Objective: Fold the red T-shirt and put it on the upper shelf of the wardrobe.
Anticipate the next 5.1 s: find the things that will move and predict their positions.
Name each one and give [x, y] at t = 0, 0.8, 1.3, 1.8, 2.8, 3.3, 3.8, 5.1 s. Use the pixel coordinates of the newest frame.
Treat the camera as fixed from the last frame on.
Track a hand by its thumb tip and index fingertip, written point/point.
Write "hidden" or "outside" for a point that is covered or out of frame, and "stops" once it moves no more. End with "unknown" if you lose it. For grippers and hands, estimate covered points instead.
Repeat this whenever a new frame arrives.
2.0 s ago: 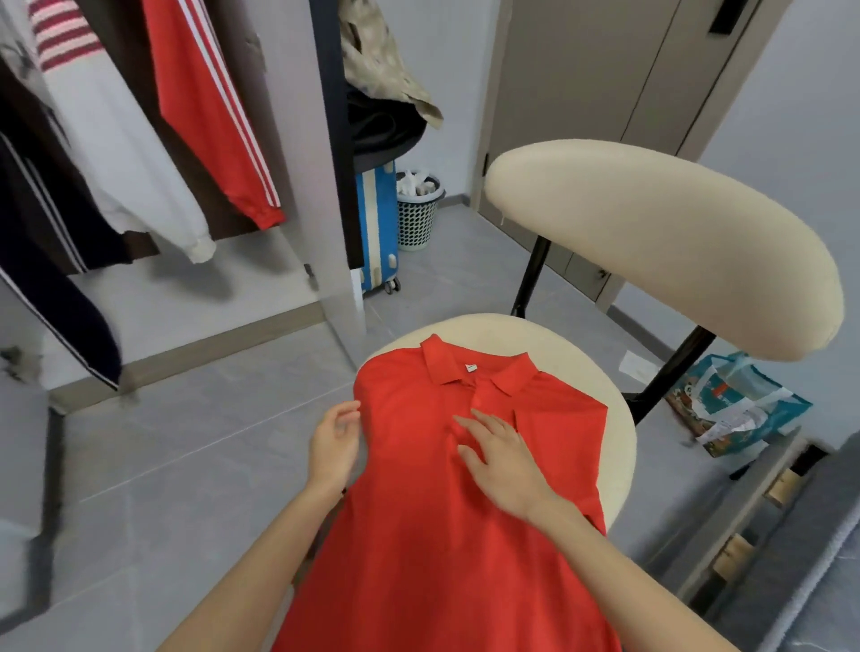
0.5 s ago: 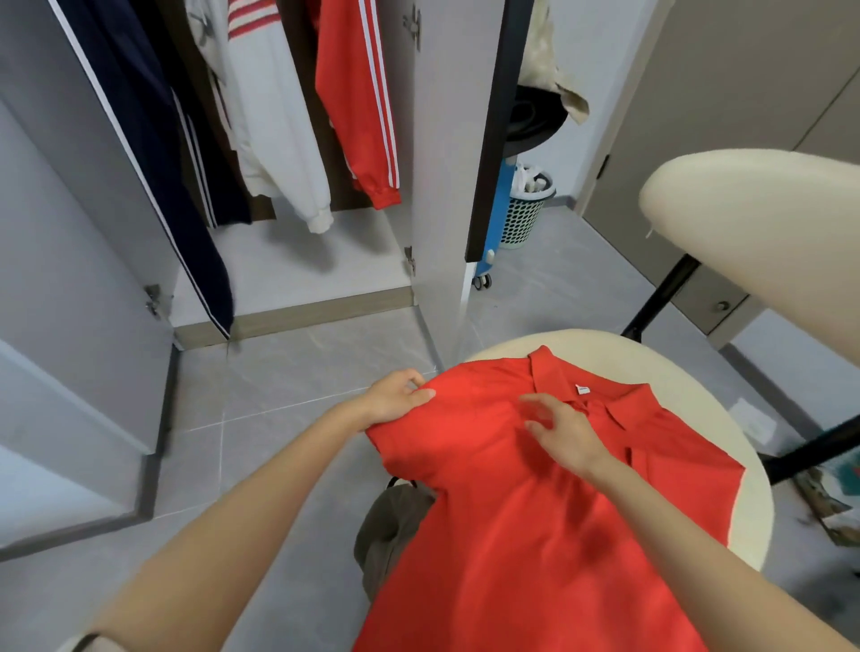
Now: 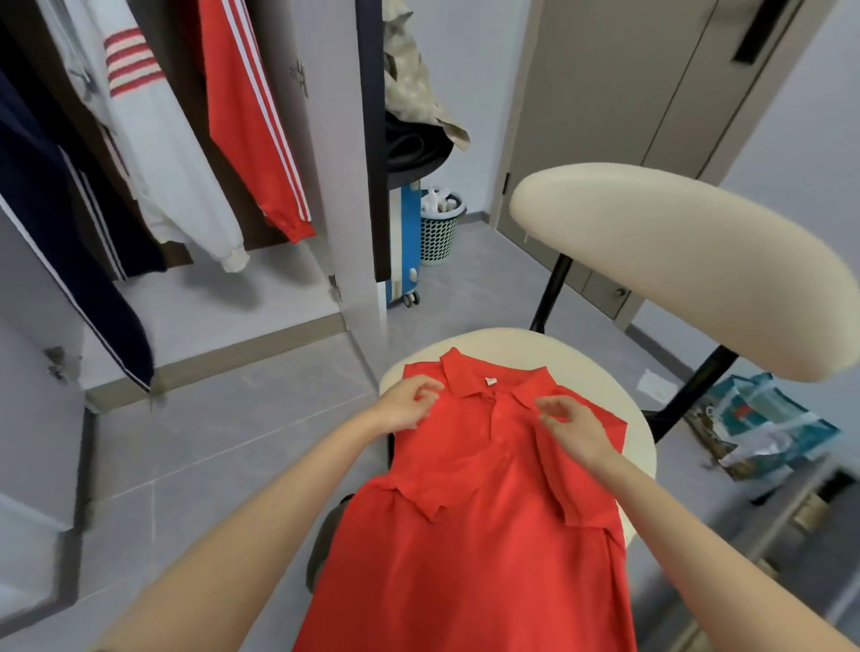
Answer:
red polo T-shirt: [477, 524] [482, 510] [482, 502] [483, 505] [507, 434] [491, 505] [488, 528] [494, 504]
left hand: [430, 395]/[442, 385] [414, 367]/[402, 374] [441, 407]/[444, 360] [443, 416]/[432, 375] [457, 306]/[458, 310] [436, 429]/[451, 408] [449, 453]/[463, 446] [454, 391]/[450, 380]
right hand: [543, 420]/[534, 405] [468, 432]/[470, 424] [539, 424]/[541, 390] [553, 448]/[568, 396] [599, 346]/[592, 340] [593, 483]/[580, 433] [600, 487]/[581, 475] [577, 425]/[581, 412]

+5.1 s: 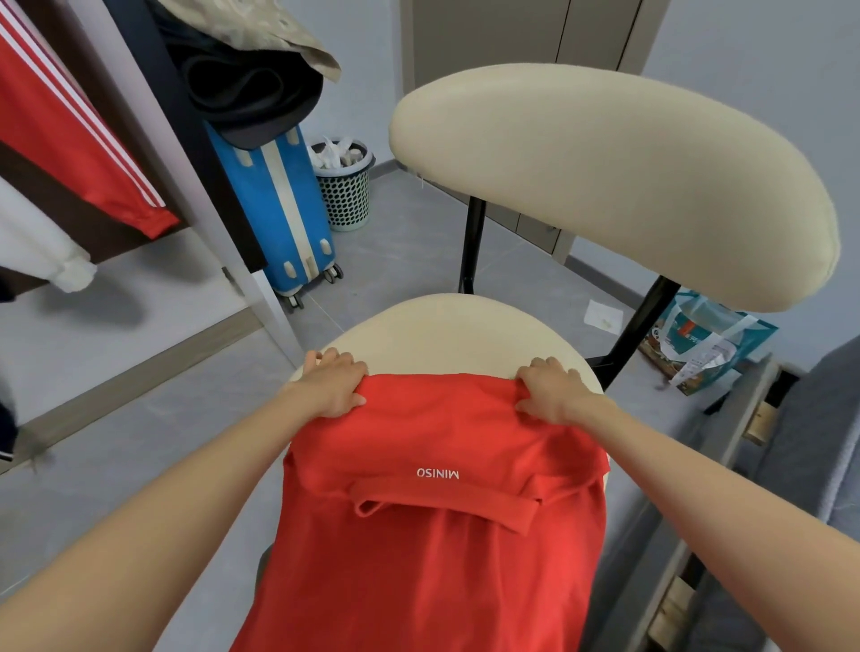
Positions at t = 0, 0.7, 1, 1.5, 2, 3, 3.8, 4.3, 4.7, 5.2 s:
red polo T-shirt: [437, 518] [450, 390] [455, 430] [451, 463] [446, 462] [446, 458] [442, 459] [442, 459] [444, 461] [452, 468]
left hand: [368, 393]/[364, 379] [339, 257]/[352, 232] [322, 337]/[343, 314] [331, 506]/[341, 450] [332, 427]/[304, 405] [417, 395]/[411, 358] [468, 420]/[458, 381] [462, 429]/[455, 388] [443, 404]/[445, 378] [431, 414]/[417, 391]
right hand: [518, 401]/[521, 383] [558, 258]/[548, 247] [559, 345]/[550, 330] [595, 498]/[567, 475] [496, 474]/[482, 426] [500, 395]/[499, 375] [606, 376]/[602, 392] [510, 437]/[513, 397] [483, 523]/[472, 473] [552, 493]/[514, 472]

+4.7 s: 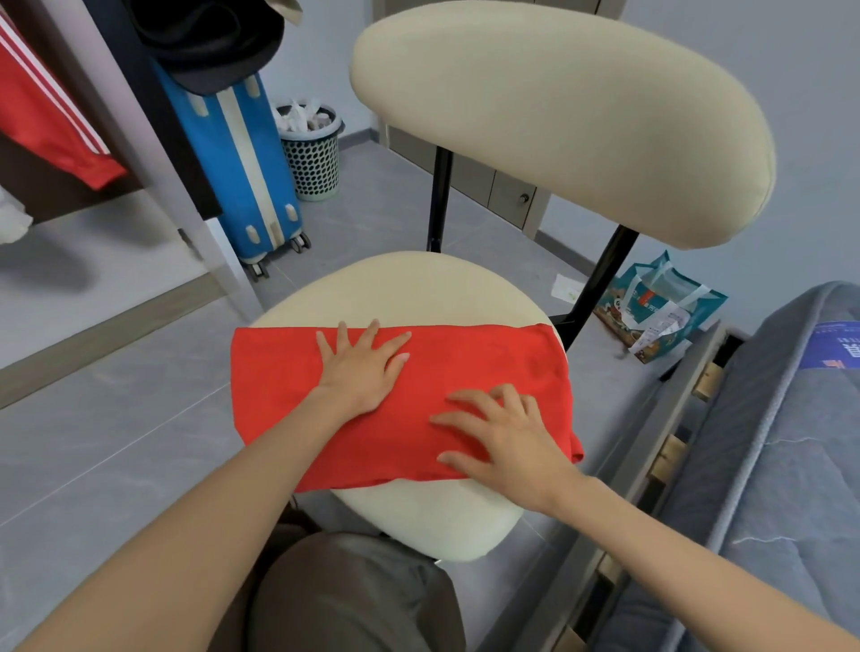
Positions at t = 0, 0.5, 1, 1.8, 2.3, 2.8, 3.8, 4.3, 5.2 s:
red polo T-shirt: [403, 403] [412, 413] [446, 429] [450, 454] [461, 452] [450, 514] [443, 419] [363, 363] hidden
left hand: [404, 350]/[407, 327] [391, 360]/[379, 340] [408, 354]/[378, 349] [404, 434]/[413, 337] [393, 409]/[363, 371] [379, 350]/[372, 360] [403, 372]/[370, 371] [289, 312]/[268, 297] unknown
right hand: [439, 454]/[430, 412] [510, 433]/[473, 414] [507, 387]/[543, 382] [514, 437]/[530, 346] [568, 408]/[564, 365] [563, 363]/[560, 360] [484, 387]/[521, 382] [414, 309]/[449, 263] unknown

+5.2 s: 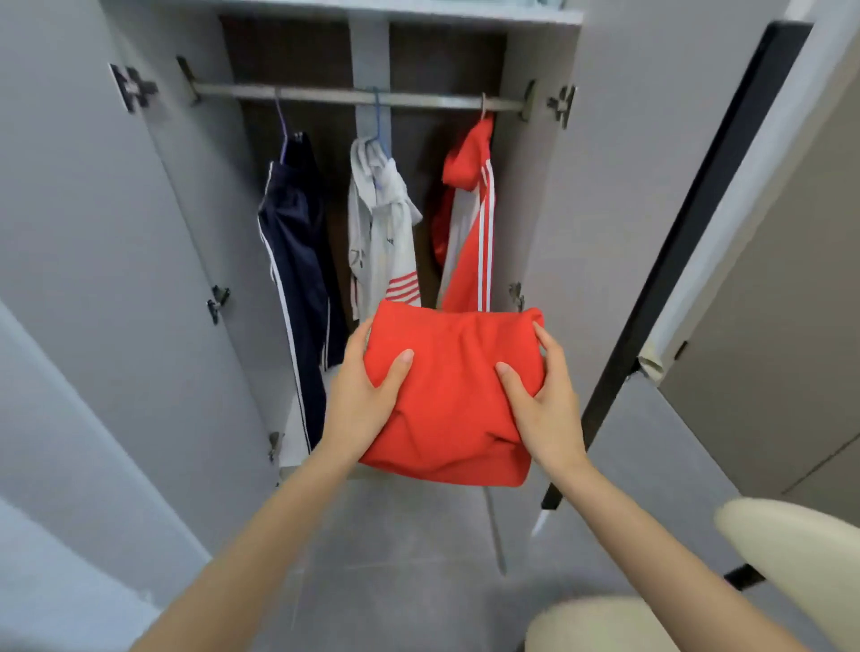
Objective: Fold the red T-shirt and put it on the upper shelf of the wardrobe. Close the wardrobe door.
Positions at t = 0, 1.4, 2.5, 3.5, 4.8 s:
red polo T-shirt: [451, 393] outside outside outside outside
left hand: [408, 350]/[374, 314] outside outside outside outside
right hand: [502, 362]/[532, 323] outside outside outside outside

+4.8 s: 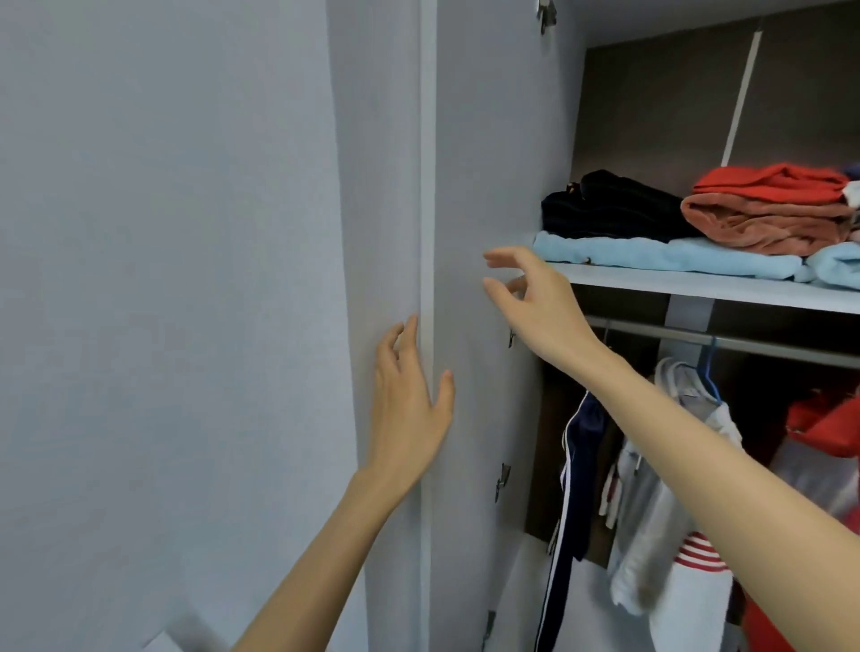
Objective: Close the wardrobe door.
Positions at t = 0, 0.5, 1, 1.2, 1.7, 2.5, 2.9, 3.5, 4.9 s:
plain white wardrobe door: [477, 336] [472, 334] [522, 336] [562, 333] [638, 303] [635, 284] [639, 284] [653, 292] [653, 292]
left hand: [446, 367]/[410, 313] [462, 399]/[417, 349] [524, 425]/[494, 363] [579, 436]/[569, 368] [673, 403]/[705, 348] [700, 384]/[702, 331] [703, 374]/[708, 325] [791, 386]/[791, 353] outside
right hand: [485, 277]/[483, 250] [427, 267]/[456, 209] [497, 285]/[526, 221] [579, 284]/[598, 233] [746, 269]/[746, 237] [748, 260]/[761, 232] [747, 260]/[759, 233] outside outside

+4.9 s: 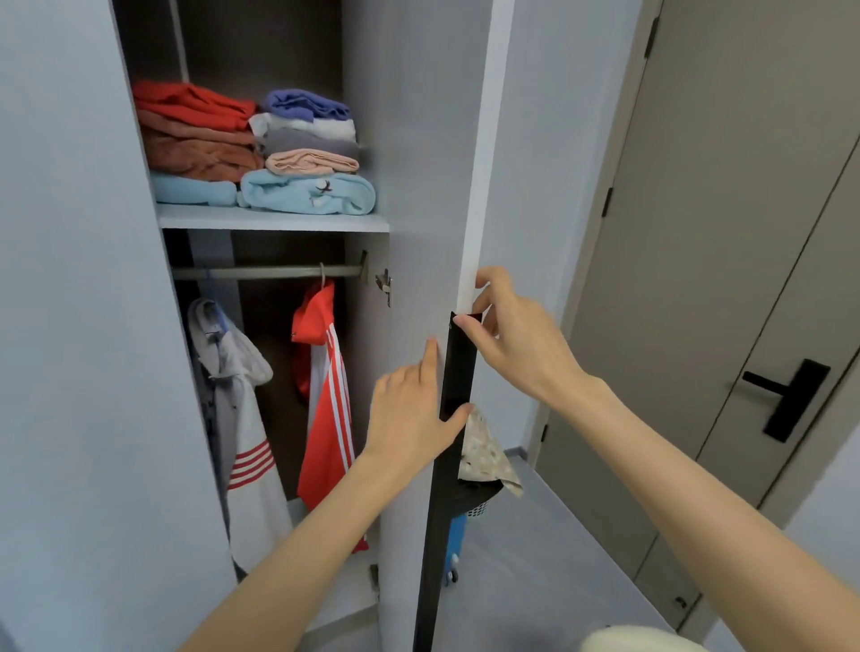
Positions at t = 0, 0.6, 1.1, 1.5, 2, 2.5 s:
white wardrobe door with black handle: [433, 309] [308, 290] [279, 257] [280, 240] stops
left hand: [472, 390]/[426, 325] [254, 378]/[224, 348] [193, 336]/[128, 273] [188, 316]/[130, 259] [192, 311]/[132, 257] [160, 313]/[129, 262]
right hand: [458, 316]/[472, 288] [223, 293]/[224, 286] [158, 259]/[157, 258] [159, 246]/[161, 246] [170, 243]/[170, 243] [176, 253]/[186, 244]

